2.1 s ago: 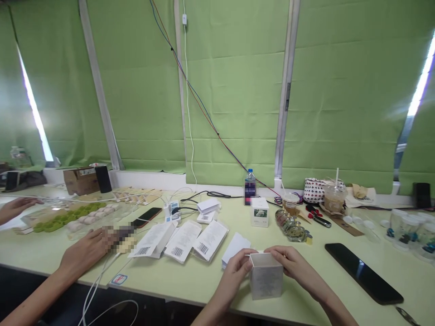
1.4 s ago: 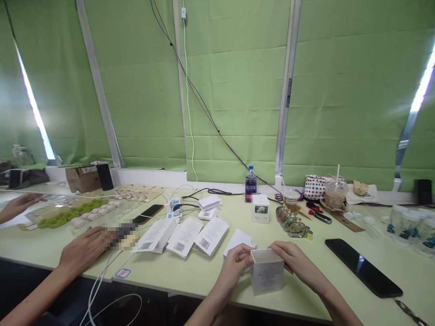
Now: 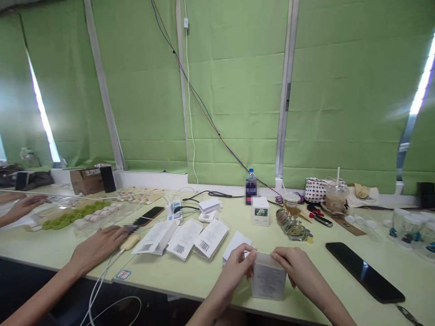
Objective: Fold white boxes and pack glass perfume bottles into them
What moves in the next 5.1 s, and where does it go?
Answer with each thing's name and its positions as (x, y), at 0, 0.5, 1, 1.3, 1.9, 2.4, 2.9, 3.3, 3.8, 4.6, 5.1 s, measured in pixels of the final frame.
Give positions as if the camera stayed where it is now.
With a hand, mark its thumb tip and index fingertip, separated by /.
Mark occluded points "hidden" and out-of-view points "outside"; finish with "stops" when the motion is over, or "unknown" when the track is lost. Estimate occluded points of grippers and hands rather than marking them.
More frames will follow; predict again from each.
white printed perfume box: (268, 277) (267, 279) (267, 278) (268, 278) (276, 262) (276, 261) (274, 273) (274, 273) (274, 273) (274, 273) (277, 267)
white cardboard insert: (235, 244) (235, 244) (235, 244) (235, 244) (245, 253) (243, 255) (246, 229) (258, 242) (257, 240) (272, 240) (290, 234)
left hand: (257, 250)/(257, 257) (262, 251)/(255, 257) (253, 246)/(257, 258) (256, 249)/(259, 256) (244, 268)/(234, 241) (240, 273)/(232, 248) (235, 244)/(227, 218) (254, 269)/(245, 229) (253, 265)/(241, 232) (261, 275)/(249, 234) (272, 272)/(259, 231)
right hand: (272, 253)/(277, 271) (270, 254)/(270, 269) (270, 250)/(272, 267) (272, 251)/(274, 267) (285, 238)/(283, 248) (285, 243)/(283, 244) (281, 245)/(277, 223) (271, 250)/(263, 234) (268, 254)/(267, 225) (283, 243)/(289, 262) (304, 236)/(301, 240)

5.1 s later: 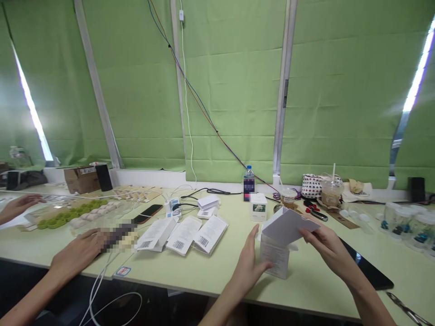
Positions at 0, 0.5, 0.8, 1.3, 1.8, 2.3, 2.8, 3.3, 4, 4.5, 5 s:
white printed perfume box: (275, 258) (278, 264) (280, 265) (273, 257) (270, 260) (270, 261) (270, 259) (270, 257) (258, 244) (260, 247) (269, 248)
white cardboard insert: (287, 227) (286, 239) (289, 243) (274, 243) (269, 246) (269, 246) (269, 244) (268, 241) hidden hidden (272, 247)
left hand: (270, 264)/(257, 226) (264, 264)/(267, 230) (264, 263)/(270, 231) (260, 261)/(261, 231) (265, 256)/(263, 236) (264, 246)/(263, 235) (264, 249)/(266, 236) (261, 245)/(256, 226) (266, 267)/(272, 251) (278, 285)/(288, 272) (264, 256)/(261, 240)
right hand: (301, 229)/(298, 233) (296, 234)/(288, 238) (300, 237)/(295, 244) (285, 246)/(279, 244) (280, 250)/(280, 258) (279, 245)/(278, 250) (280, 247)/(281, 256) (274, 245)/(278, 249) (278, 238)/(270, 235) (280, 240)/(269, 227) (281, 240)/(282, 249)

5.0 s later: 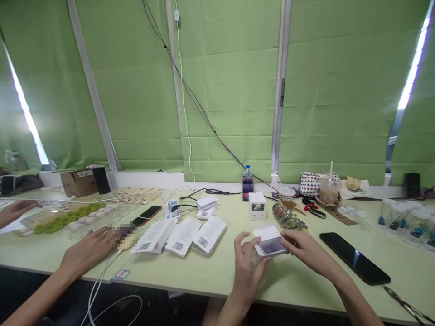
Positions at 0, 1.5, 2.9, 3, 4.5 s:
white printed perfume box: (267, 246) (249, 241) stops
white cardboard insert: (271, 245) (249, 234) stops
round glass perfume bottle: (292, 223) (292, 224) (287, 252) stops
left hand: (263, 254)/(260, 239) (241, 253)/(235, 230) (290, 258)/(286, 246) (288, 257)/(285, 245) (287, 256)/(285, 245)
right hand: (279, 239)/(280, 248) (296, 225)/(297, 220) (303, 233)/(309, 236) (304, 238)/(308, 244) (305, 253)/(298, 255)

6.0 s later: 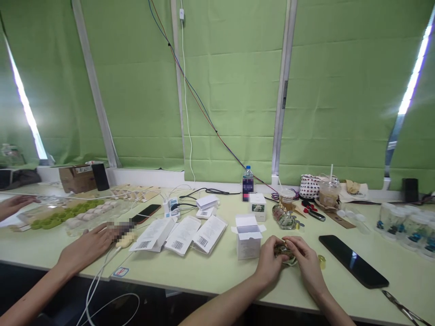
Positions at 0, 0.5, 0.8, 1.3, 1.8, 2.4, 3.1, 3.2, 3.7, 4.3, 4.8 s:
white printed perfume box: (249, 241) (249, 241) (249, 241) (249, 241) (249, 241) (249, 241) (249, 241) (249, 241) (249, 241) (260, 249) (258, 251)
round glass perfume bottle: (285, 254) (285, 254) (286, 254) (287, 254) (286, 254) (288, 256) (289, 253) (290, 257) (288, 252) (267, 235) (258, 242)
gold perfume cap: (322, 262) (322, 262) (315, 253) (305, 241) (292, 242) (291, 244) (287, 243) (288, 246) (297, 248) (275, 231) (267, 240)
left hand: (286, 258)/(285, 247) (284, 258)/(285, 247) (286, 259)/(285, 246) (287, 258)/(285, 247) (291, 260)/(289, 249) (292, 261)/(288, 248) (286, 269)/(286, 243) (278, 273)/(284, 247) (245, 248)/(239, 225) (250, 258)/(251, 233) (249, 256)/(248, 231)
right hand: (288, 241)/(283, 240) (288, 241)/(281, 236) (300, 243)/(293, 233) (309, 245)/(307, 238) (298, 245)/(295, 239) (297, 246)/(289, 239) (289, 255)/(286, 236) (292, 256)/(285, 237) (297, 255)/(296, 241) (280, 240)/(276, 229) (269, 244)/(261, 234)

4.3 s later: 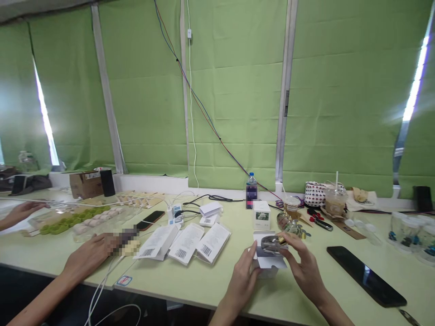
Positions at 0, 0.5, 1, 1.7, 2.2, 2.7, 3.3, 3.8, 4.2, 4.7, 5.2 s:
round glass perfume bottle: (273, 244) (265, 252) (262, 253) (262, 252) (261, 252) (259, 253) hidden hidden hidden hidden hidden
gold perfume cap: (281, 241) (273, 250) (270, 253) (269, 253) (268, 254) hidden hidden hidden hidden hidden hidden
left hand: (256, 269)/(257, 242) (255, 267)/(253, 240) (253, 267)/(252, 240) (253, 267)/(252, 240) (254, 268)/(253, 241) (254, 267)/(253, 240) (256, 263)/(244, 234) (256, 261)/(244, 244) (256, 261)/(250, 244) stops
right hand: (287, 251)/(283, 239) (276, 255)/(268, 243) (273, 258)/(263, 248) (268, 267)/(262, 251) (266, 268)/(264, 260) (269, 264)/(261, 257) (270, 260)/(261, 250) (279, 248)/(282, 244) (278, 249)/(276, 250) (277, 249)/(272, 245) (274, 251)/(268, 247)

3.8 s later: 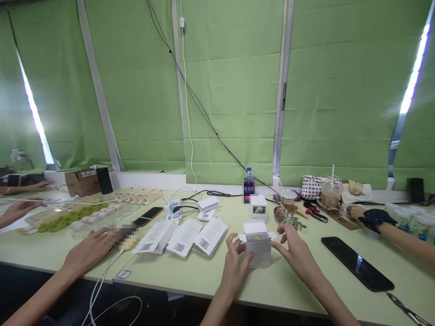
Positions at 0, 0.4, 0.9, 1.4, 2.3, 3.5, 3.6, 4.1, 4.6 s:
left hand: (252, 252)/(240, 237) (251, 252)/(246, 236) (252, 252)/(246, 236) (251, 252)/(247, 236) (251, 257)/(253, 242) (254, 257)/(251, 239) (254, 257)/(250, 239) (254, 257)/(254, 236) (254, 257)/(256, 238)
right hand: (273, 240)/(277, 236) (273, 240)/(271, 242) (271, 240)/(267, 237) (269, 243)/(263, 239) (273, 237)/(267, 238) (267, 237)/(258, 236) (268, 238)/(257, 237) (269, 240)/(258, 237) (273, 245)/(261, 240)

